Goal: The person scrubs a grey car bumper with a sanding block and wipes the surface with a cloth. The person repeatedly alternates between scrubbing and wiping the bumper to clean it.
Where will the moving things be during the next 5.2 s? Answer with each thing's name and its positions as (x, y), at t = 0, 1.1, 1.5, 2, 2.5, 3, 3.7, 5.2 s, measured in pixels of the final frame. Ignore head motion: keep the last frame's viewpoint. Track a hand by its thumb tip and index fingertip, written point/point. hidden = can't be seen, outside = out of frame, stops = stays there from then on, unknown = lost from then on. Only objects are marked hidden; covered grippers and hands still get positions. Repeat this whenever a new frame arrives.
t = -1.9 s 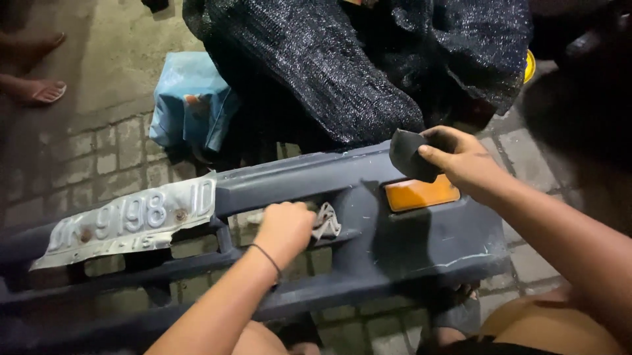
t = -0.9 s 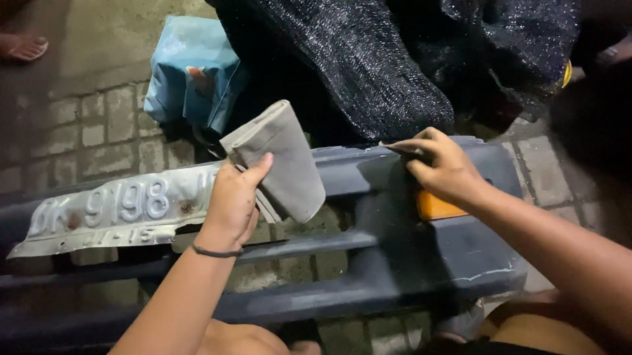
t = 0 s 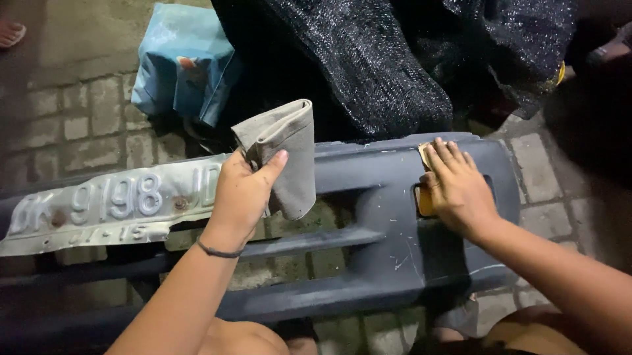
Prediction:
grey cloth: (283, 156) (272, 156) (294, 142) (382, 217) (294, 184) (251, 136) (337, 192) (338, 191)
tan and black sandpaper piece: (431, 156) (325, 176) (410, 167) (413, 159) (357, 174) (362, 180) (399, 173) (395, 160)
left hand: (286, 146)/(278, 143) (273, 146)/(266, 148) (283, 180)/(279, 178) (390, 244)/(405, 235) (269, 214)/(294, 175) (262, 151)/(257, 150) (308, 225)/(350, 192) (330, 221)/(365, 191)
right hand: (427, 172)/(425, 147) (341, 215)/(311, 195) (433, 193)/(414, 162) (428, 182)/(408, 159) (382, 200)/(354, 182) (386, 207)/(360, 188) (414, 205)/(396, 179) (415, 178)/(393, 161)

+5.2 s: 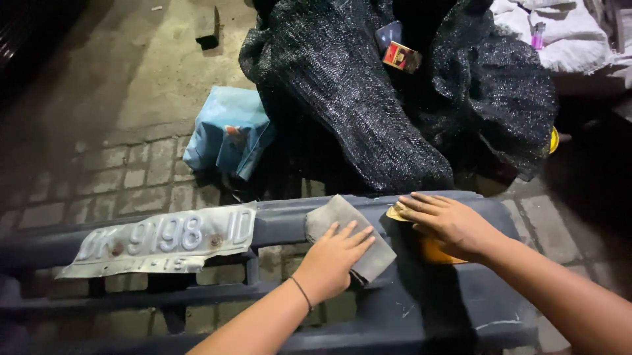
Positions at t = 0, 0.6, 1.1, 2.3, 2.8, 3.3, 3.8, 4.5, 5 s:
grey cloth: (350, 237) (295, 218) (303, 228) (422, 245) (386, 248) (350, 239) (346, 235) (385, 226) (433, 298)
tan and black sandpaper piece: (400, 211) (362, 219) (371, 218) (451, 196) (440, 200) (413, 199) (413, 215) (420, 213) (426, 211)
left hand: (341, 264)/(374, 237) (287, 217)/(291, 202) (296, 223)/(303, 215) (430, 292)/(447, 260) (375, 236)/(386, 225) (305, 218)/(325, 208) (352, 261)/(359, 245) (332, 237)/(334, 212) (408, 314)/(407, 268)
right hand: (420, 228)/(398, 211) (385, 250)/(358, 228) (411, 266)/(371, 226) (450, 214)/(432, 188) (446, 193)/(430, 174) (418, 203)/(406, 192) (406, 247)/(395, 217) (444, 214)/(431, 200) (426, 272)/(408, 260)

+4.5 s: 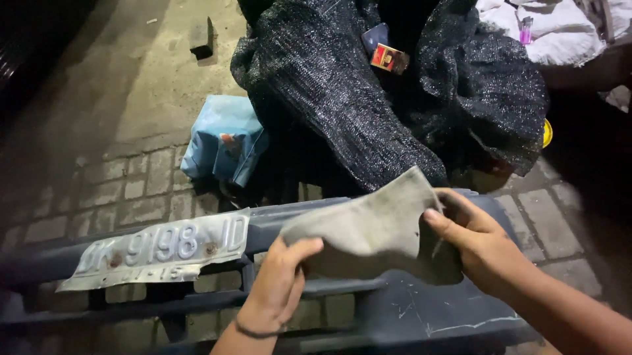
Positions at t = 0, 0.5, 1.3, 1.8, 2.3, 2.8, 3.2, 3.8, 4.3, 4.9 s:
grey cloth: (373, 229) (422, 298) (350, 232) (380, 247) (366, 245) (371, 272) (384, 257) (380, 267) (382, 282) (379, 285)
left hand: (321, 242)/(324, 217) (396, 315)/(396, 269) (322, 246)/(296, 211) (339, 256)/(337, 242) (341, 260)/(329, 222) (367, 285)/(361, 249) (367, 274)/(356, 251) (353, 267)/(349, 262) (356, 296)/(365, 274) (365, 297)/(368, 268)
right hand: (431, 214)/(419, 201) (415, 272)/(398, 262) (395, 241)/(383, 209) (410, 228)/(403, 223) (399, 231)/(391, 214) (387, 274)/(373, 251) (399, 252)/(382, 231) (401, 283)/(392, 252) (404, 284)/(394, 278) (388, 297)/(393, 286)

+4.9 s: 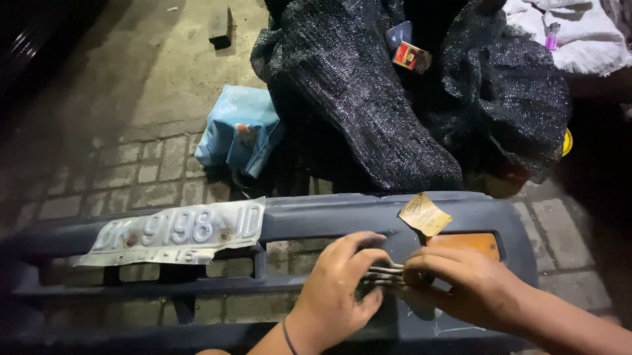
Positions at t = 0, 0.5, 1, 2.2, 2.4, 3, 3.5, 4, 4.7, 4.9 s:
grey cloth: (395, 278) (377, 260) (376, 256) (351, 214) (365, 217) (334, 224) (339, 220) stops
tan and black sandpaper piece: (425, 215) (425, 215) (425, 215) (432, 177) (418, 182) (450, 199) (412, 186) (406, 159) (414, 191) (478, 190)
left hand: (380, 289)/(386, 260) (369, 259)/(359, 230) (337, 238)/(335, 195) (352, 235)/(347, 204) (361, 250)/(362, 214) (332, 242)/(319, 232) (354, 251)/(349, 206) (353, 255)/(350, 208) (349, 259)/(350, 210) (340, 253)/(348, 208)
right hand: (403, 290)/(409, 279) (397, 280)/(386, 241) (408, 256)/(412, 232) (438, 209)/(431, 200) (437, 211)/(429, 200) (459, 193)/(451, 184) (405, 221)/(395, 205) (391, 217)/(383, 208) (402, 259)/(390, 238) (456, 225)/(458, 206)

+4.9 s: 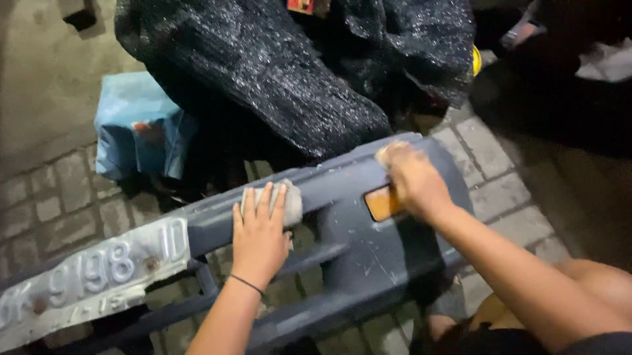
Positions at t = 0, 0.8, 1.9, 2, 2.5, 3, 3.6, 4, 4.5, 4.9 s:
tan and black sandpaper piece: (389, 155) (360, 268) (336, 209) (346, 198) (349, 179) (339, 186) (349, 169) (341, 183) (341, 191) (334, 201)
left hand: (287, 236)/(282, 190) (269, 216)/(228, 203) (258, 202)/(244, 183) (258, 203)/(248, 175) (325, 222)/(307, 185) (320, 225)/(302, 183) (316, 227)/(303, 177) (313, 228)/(299, 179) (309, 234)/(297, 185) (309, 228)/(283, 183)
right hand: (391, 173)/(389, 154) (345, 309)/(347, 265) (320, 264)/(325, 213) (332, 233)/(339, 191) (339, 211)/(346, 172) (353, 210)/(333, 187) (356, 176)/(351, 170) (348, 200)/(333, 184) (370, 204)/(338, 194) (357, 216)/(324, 200)

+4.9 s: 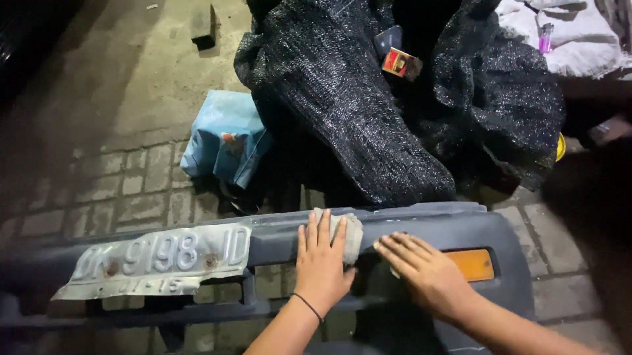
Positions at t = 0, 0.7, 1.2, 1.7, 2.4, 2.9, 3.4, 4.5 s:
grey cloth: (336, 235) (347, 236) (341, 238) (347, 236) (356, 244) (358, 238) (353, 239) (362, 246)
tan and black sandpaper piece: (389, 250) (394, 248) (403, 234) (397, 234) (404, 228) (397, 236) (398, 241) (408, 227)
left hand: (355, 269)/(343, 219) (332, 235)/(329, 211) (333, 237)/(328, 202) (367, 263)/(346, 218) (348, 238)/(347, 214) (362, 265)/(367, 229) (357, 245)/(359, 220) (351, 242)/(364, 225)
right hand: (407, 272)/(379, 247) (414, 266)/(383, 242) (427, 259)/(403, 227) (416, 252)/(397, 230) (426, 255)/(403, 222) (414, 256)/(394, 234) (422, 271)/(390, 237) (433, 251)/(407, 220)

